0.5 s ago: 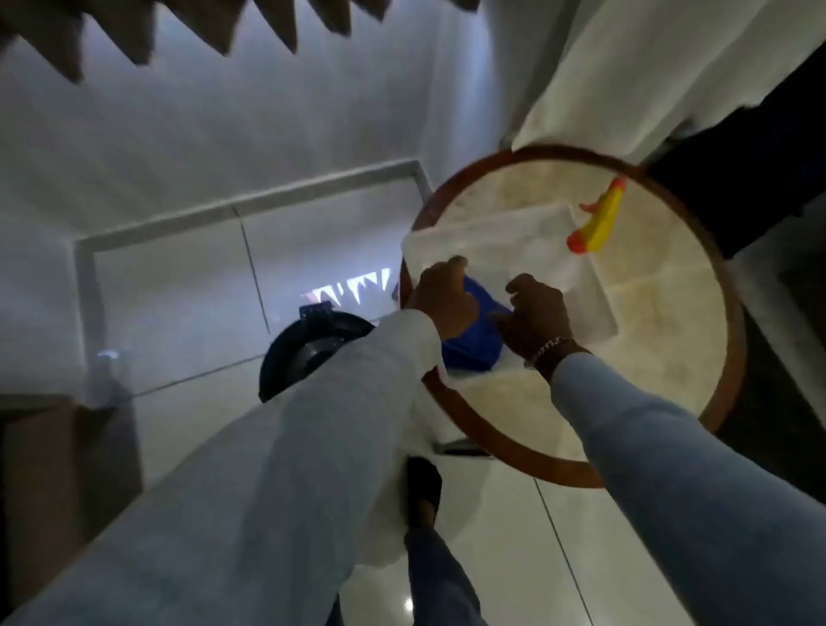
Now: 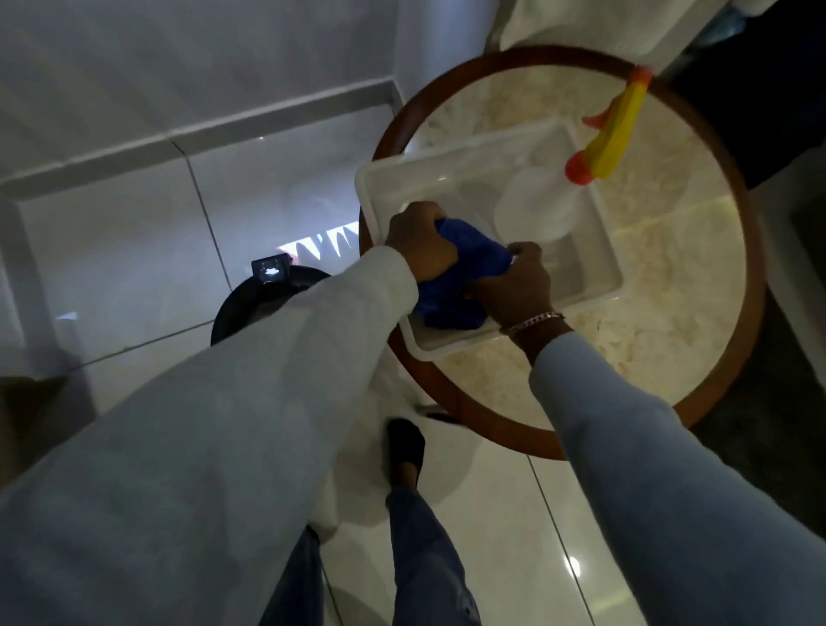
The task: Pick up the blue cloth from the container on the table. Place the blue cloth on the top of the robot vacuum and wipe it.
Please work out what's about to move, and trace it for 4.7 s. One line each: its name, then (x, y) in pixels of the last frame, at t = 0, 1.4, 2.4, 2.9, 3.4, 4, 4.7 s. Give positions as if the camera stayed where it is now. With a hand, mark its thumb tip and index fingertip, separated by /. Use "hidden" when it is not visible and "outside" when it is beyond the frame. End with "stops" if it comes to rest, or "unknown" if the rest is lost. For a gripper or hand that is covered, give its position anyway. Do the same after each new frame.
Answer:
blue cloth: (460, 272) (294, 337) (306, 325) (290, 319) (269, 323) (299, 344) (282, 330)
left hand: (449, 249)/(444, 222) (270, 383)/(238, 306) (269, 384)/(239, 307) (268, 384)/(237, 308) (267, 382)/(233, 309) (230, 346)/(279, 271) (232, 349)/(276, 273)
right hand: (461, 285)/(506, 252) (275, 351)/(288, 313) (283, 331)/(300, 297) (258, 322)/(272, 292) (238, 339)/(242, 308) (277, 371)/(267, 342) (249, 348)/(253, 319)

